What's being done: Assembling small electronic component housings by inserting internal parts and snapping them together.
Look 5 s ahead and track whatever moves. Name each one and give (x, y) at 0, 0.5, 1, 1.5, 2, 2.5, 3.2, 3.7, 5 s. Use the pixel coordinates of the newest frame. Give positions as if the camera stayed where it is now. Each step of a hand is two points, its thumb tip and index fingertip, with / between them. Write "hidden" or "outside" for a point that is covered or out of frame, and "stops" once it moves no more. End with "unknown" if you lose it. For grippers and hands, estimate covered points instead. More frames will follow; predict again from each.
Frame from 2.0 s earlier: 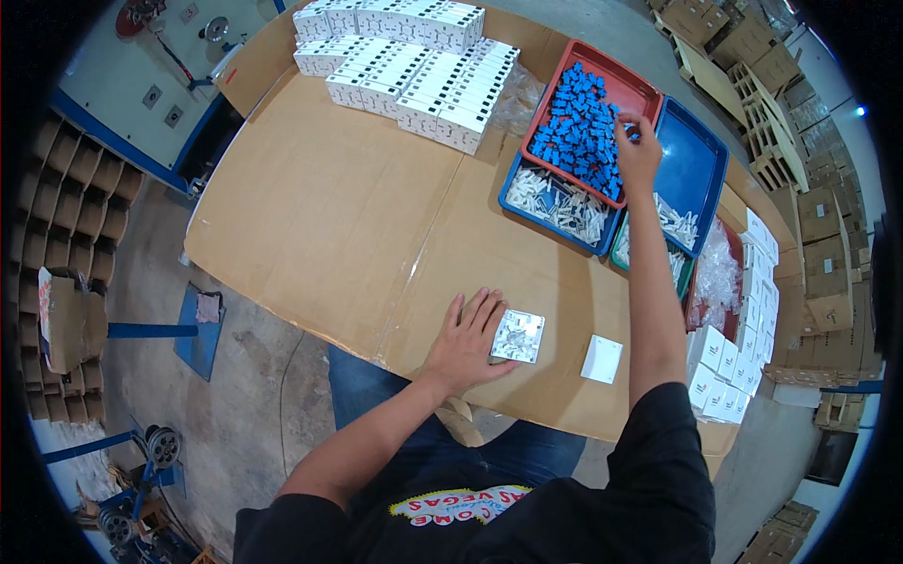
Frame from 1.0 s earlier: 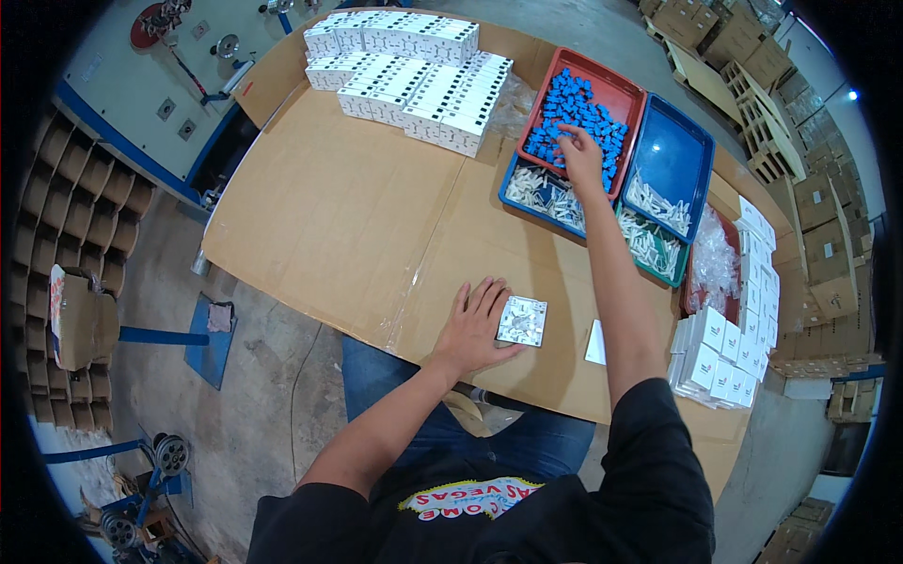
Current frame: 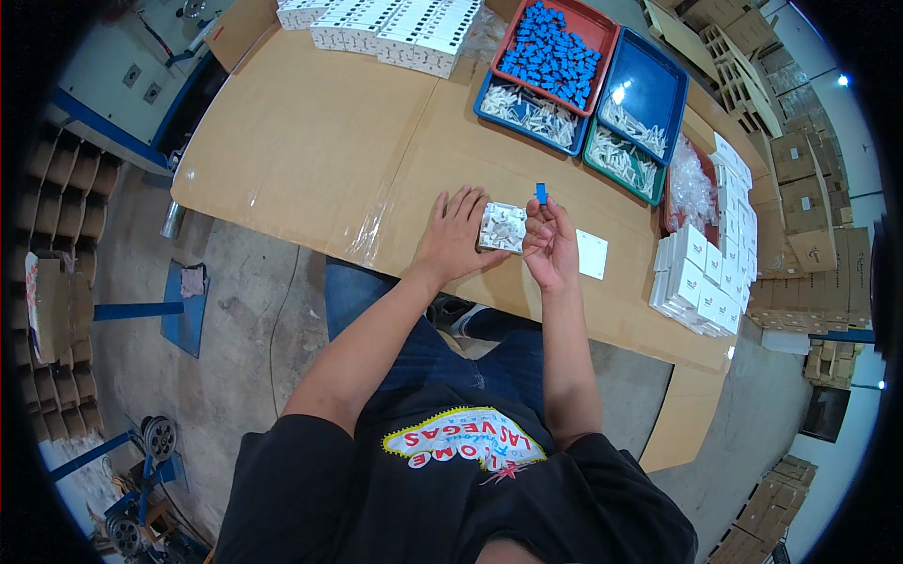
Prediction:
white square housing base: (504, 227) (500, 227) (490, 230) (491, 228) (492, 226) (505, 228) (518, 280) (513, 278) (504, 290)
white square housing lid: (591, 254) (591, 254) (591, 254) (591, 254) (591, 254) (589, 252) (592, 291) (584, 285) (523, 292)
small blue connector: (542, 193) (514, 205) (491, 205) (491, 209) (493, 204) (487, 208) (529, 259) (528, 256) hidden
right hand: (555, 201)/(540, 192) (524, 215)/(516, 202) (499, 220)/(498, 206) (496, 221)/(496, 206) (493, 227)/(494, 209) (585, 261)/(608, 265) (599, 280)/(594, 265) (618, 278)/(591, 247) (498, 314)/(513, 270)

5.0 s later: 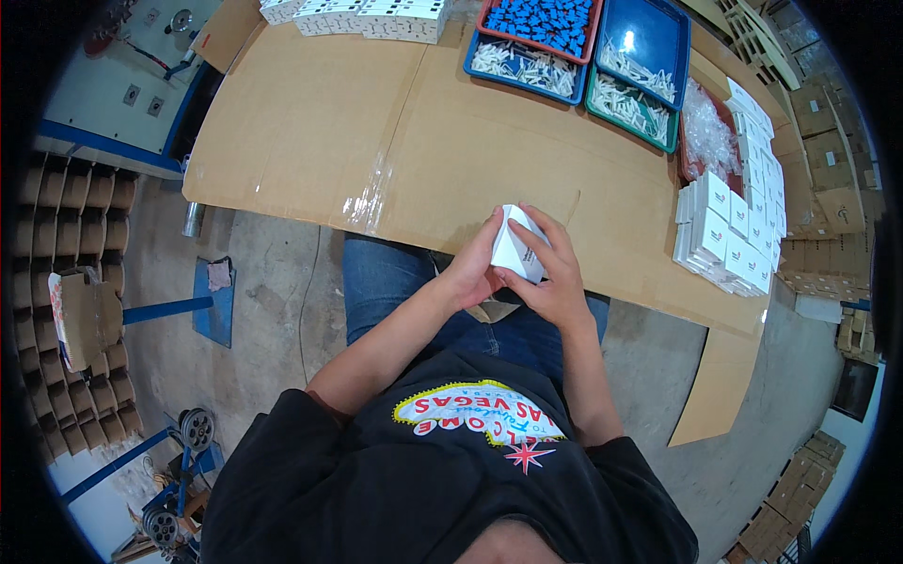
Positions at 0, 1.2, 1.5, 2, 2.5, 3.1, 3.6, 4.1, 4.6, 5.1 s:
white square housing base: (504, 245) (549, 212) (539, 226) (520, 214) (543, 211) outside outside outside stops
white square housing lid: (523, 245) (547, 231) (542, 244) (519, 233) (543, 213) outside outside outside outside outside
left hand: (495, 207)/(530, 220) (516, 227)/(515, 192) (524, 239)/(530, 210) (514, 221)/(511, 206) (469, 167)/(480, 156) (426, 132)/(414, 116) stops
right hand: (502, 272)/(513, 224) (563, 228)/(564, 209) (542, 251)/(552, 223) (531, 228)/(550, 204) (547, 200)/(542, 197) outside outside outside outside (501, 105)/(502, 92)

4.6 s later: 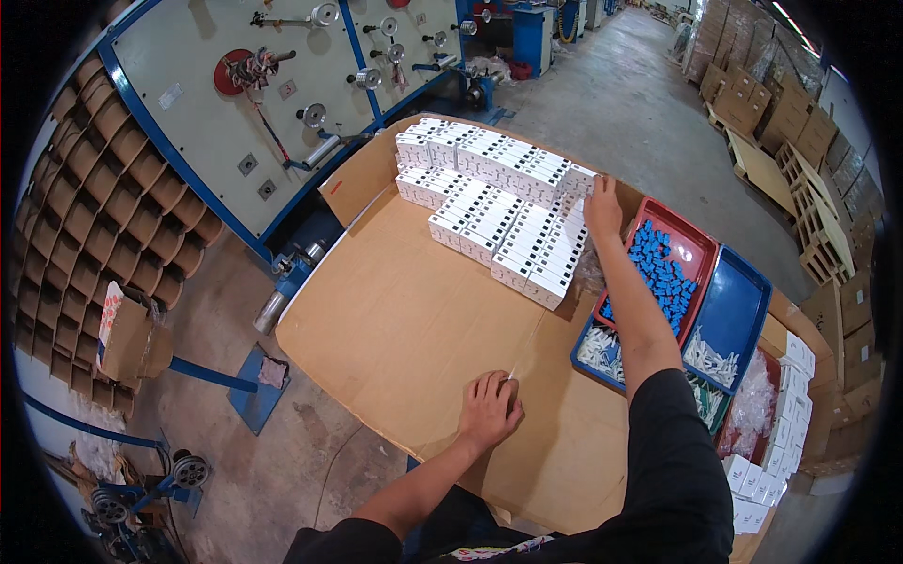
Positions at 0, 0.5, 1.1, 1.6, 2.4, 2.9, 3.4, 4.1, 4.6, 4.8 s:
white square housing with logo cover: hidden hidden hidden (781, 514) (755, 511) (768, 533) (720, 529) (595, 540) stops
left hand: (518, 402)/(513, 382) (515, 398)/(510, 379) (508, 394)/(506, 374) (499, 404)/(498, 382) (492, 406)/(492, 385) (493, 407)/(494, 385) (537, 431)/(540, 406) (582, 465)/(606, 472) (590, 486)/(606, 493) (592, 489)/(607, 493)
right hand: (589, 196)/(595, 180) (587, 396)/(591, 385) (584, 527)/(586, 522) (651, 538)/(654, 533) (749, 506)/(733, 518) (755, 540)/(758, 539) (711, 521)/(717, 507) (575, 522)/(610, 493) (572, 534)/(604, 491) (576, 535)/(605, 491)

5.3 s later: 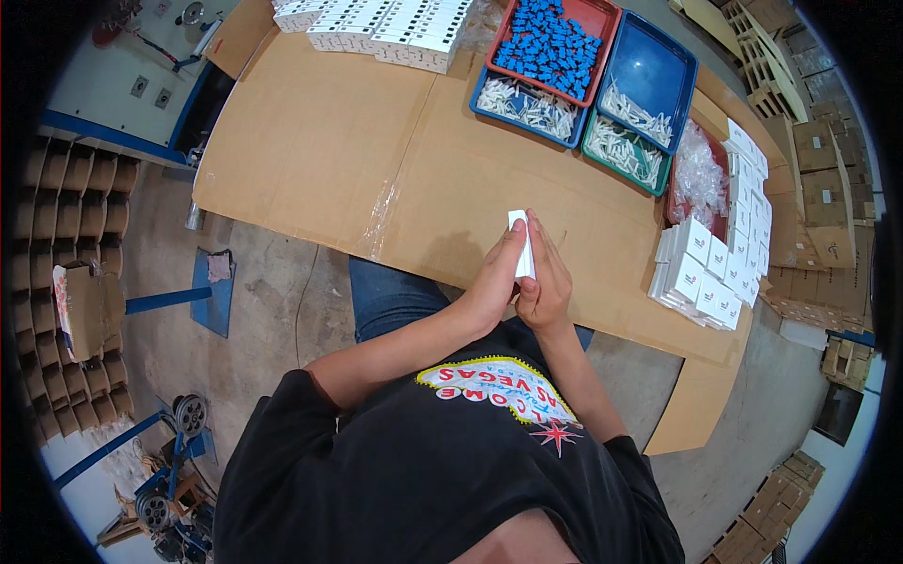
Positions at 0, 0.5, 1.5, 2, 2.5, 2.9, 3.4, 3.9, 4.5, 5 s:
white square housing with logo cover: (521, 245) (525, 246) (527, 231) (525, 230) (550, 223) (545, 231) (553, 240) (554, 247) (562, 265) (559, 252)
left hand: (514, 221)/(536, 233) (518, 221)/(539, 237) (522, 223)/(528, 201) (522, 233)/(525, 200) (531, 248)/(539, 196) (530, 254)/(536, 205) (538, 276)/(534, 200) (536, 291)/(533, 204) (526, 310)/(529, 221) (519, 294)/(524, 203)
right hand: (525, 274)/(534, 220) (532, 273)/(537, 223) (520, 254)/(539, 214) (532, 257)/(537, 216) (539, 239)/(551, 204) (542, 250)/(546, 212) (563, 231)/(537, 214) (540, 227)/(516, 220) (547, 247)/(507, 254) (561, 243)/(522, 222)

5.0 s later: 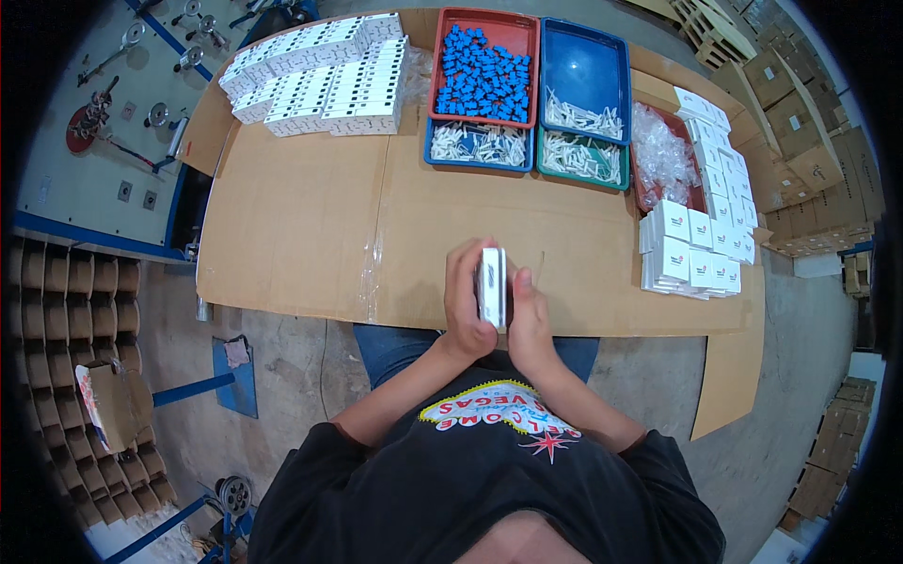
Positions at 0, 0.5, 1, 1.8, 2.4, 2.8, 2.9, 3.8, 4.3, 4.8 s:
white square housing with logo cover: (492, 288) (492, 271) (499, 281) (494, 281) (496, 282) (497, 268) (489, 267) (491, 270) stops
left hand: (491, 327)/(483, 241) (447, 235)/(499, 234) (459, 250)/(514, 250) (463, 252)/(505, 248) (468, 254)/(507, 255) (458, 239)/(505, 245) (450, 238)/(499, 243) (478, 249)/(479, 227) (500, 279)/(485, 221) (496, 286)/(484, 230)
right hand: (526, 269)/(490, 259) (485, 317)/(497, 259) (484, 329)/(500, 256) (482, 321)/(495, 254) (496, 313)/(497, 255) (545, 256)/(527, 232) (546, 255)/(529, 238) (545, 252)/(527, 248) (498, 292)/(511, 231) (498, 295)/(506, 242)

